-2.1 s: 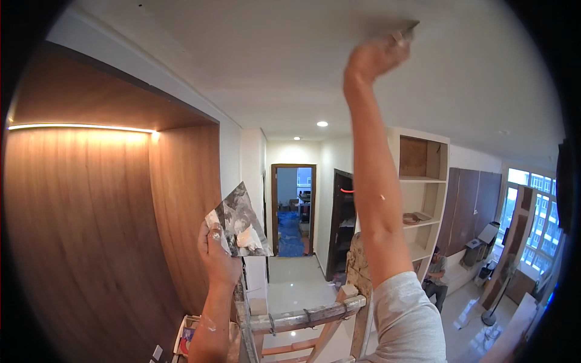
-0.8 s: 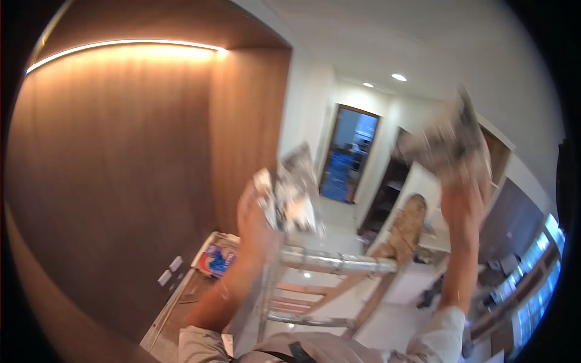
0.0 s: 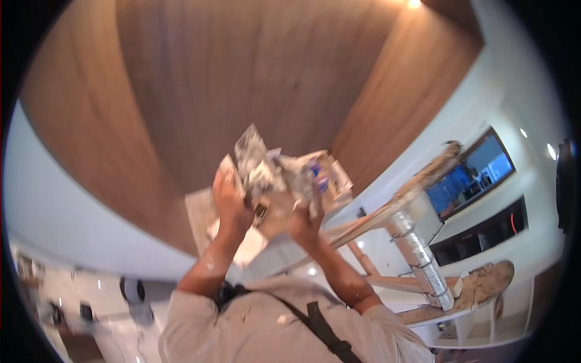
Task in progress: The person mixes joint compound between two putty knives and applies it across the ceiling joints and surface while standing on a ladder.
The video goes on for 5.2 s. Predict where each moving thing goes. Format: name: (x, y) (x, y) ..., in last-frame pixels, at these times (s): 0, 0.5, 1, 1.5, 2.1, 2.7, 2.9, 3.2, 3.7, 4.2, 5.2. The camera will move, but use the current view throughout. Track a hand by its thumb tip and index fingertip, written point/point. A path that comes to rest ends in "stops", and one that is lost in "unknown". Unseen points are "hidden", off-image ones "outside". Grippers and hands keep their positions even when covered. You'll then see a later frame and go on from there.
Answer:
metal putty knife with white-crusted grip: (254, 166) (236, 181) (234, 218) (233, 216) (123, 119) (126, 116) stops
metal putty knife with dark grip: (300, 180) (269, 198) (259, 222) (252, 226) (484, 117) hidden hidden hidden hidden hidden hidden
left hand: (232, 169)/(239, 160) (215, 183)/(222, 175) (222, 199)/(230, 199) (218, 204)/(226, 202) (108, 114)/(120, 110) (110, 107)/(120, 104) (112, 106)/(123, 105) (113, 107)/(123, 106) (113, 106)/(122, 103) (110, 104)/(123, 99) (107, 104)/(123, 96)
right hand: (296, 201)/(305, 178) (269, 206)/(260, 192) (274, 232)/(255, 235) (267, 241)/(246, 245) (487, 167)/(492, 123) unknown

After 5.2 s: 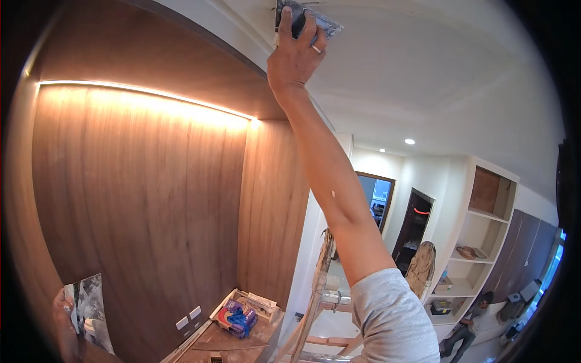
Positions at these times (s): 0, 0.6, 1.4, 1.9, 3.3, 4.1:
metal putty knife with white-crusted grip: (89, 310) (85, 309) (89, 313) (90, 312) (173, 350) outside
metal putty knife with dark grip: (306, 22) (403, 47) (304, 37) (317, 39) (215, 319) (200, 362)
left hand: (65, 294)/(72, 286) (63, 290)/(72, 283) (64, 296)/(72, 288) (67, 296)/(75, 290) (163, 361)/(165, 354) outside
right hand: (294, 38)/(292, 12) (400, 58)/(390, 38) (293, 53)/(281, 32) (316, 55)/(299, 39) (239, 319)/(214, 316) outside/(195, 361)

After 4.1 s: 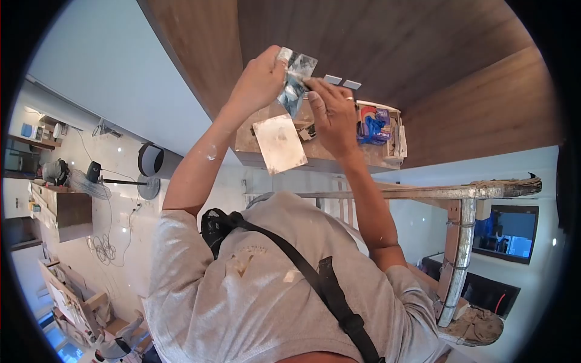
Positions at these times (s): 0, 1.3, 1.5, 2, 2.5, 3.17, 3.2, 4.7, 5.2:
metal putty knife with white-crusted grip: (296, 80) outside outside outside outside outside outside outside outside
left hand: (281, 61)/(281, 63) outside outside outside outside outside outside outside outside

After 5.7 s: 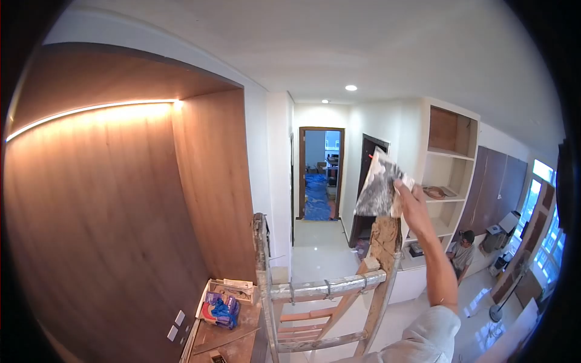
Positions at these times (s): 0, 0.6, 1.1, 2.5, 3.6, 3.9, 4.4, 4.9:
metal putty knife with white-crusted grip: outside (277, 250) (229, 237) (410, 286) (424, 282) (411, 253) (300, 236) hidden
metal putty knife with dark grip: (383, 188) (372, 215) (418, 269) (438, 300) (462, 296) (429, 287) (393, 109) (134, 15)
left hand: outside/(98, 356) (256, 237)/(268, 220) (201, 213)/(209, 200) (393, 281)/(393, 277) (416, 273)/(418, 271) (395, 252)/(396, 250) (287, 241)/(283, 232) (290, 250)/(288, 237)
right hand: (398, 186)/(390, 197) (382, 214)/(384, 224) (426, 274)/(420, 263) (438, 324)/(445, 299) (456, 303)/(456, 294) (429, 305)/(425, 290) (427, 123)/(404, 113) (136, 15)/(130, 19)

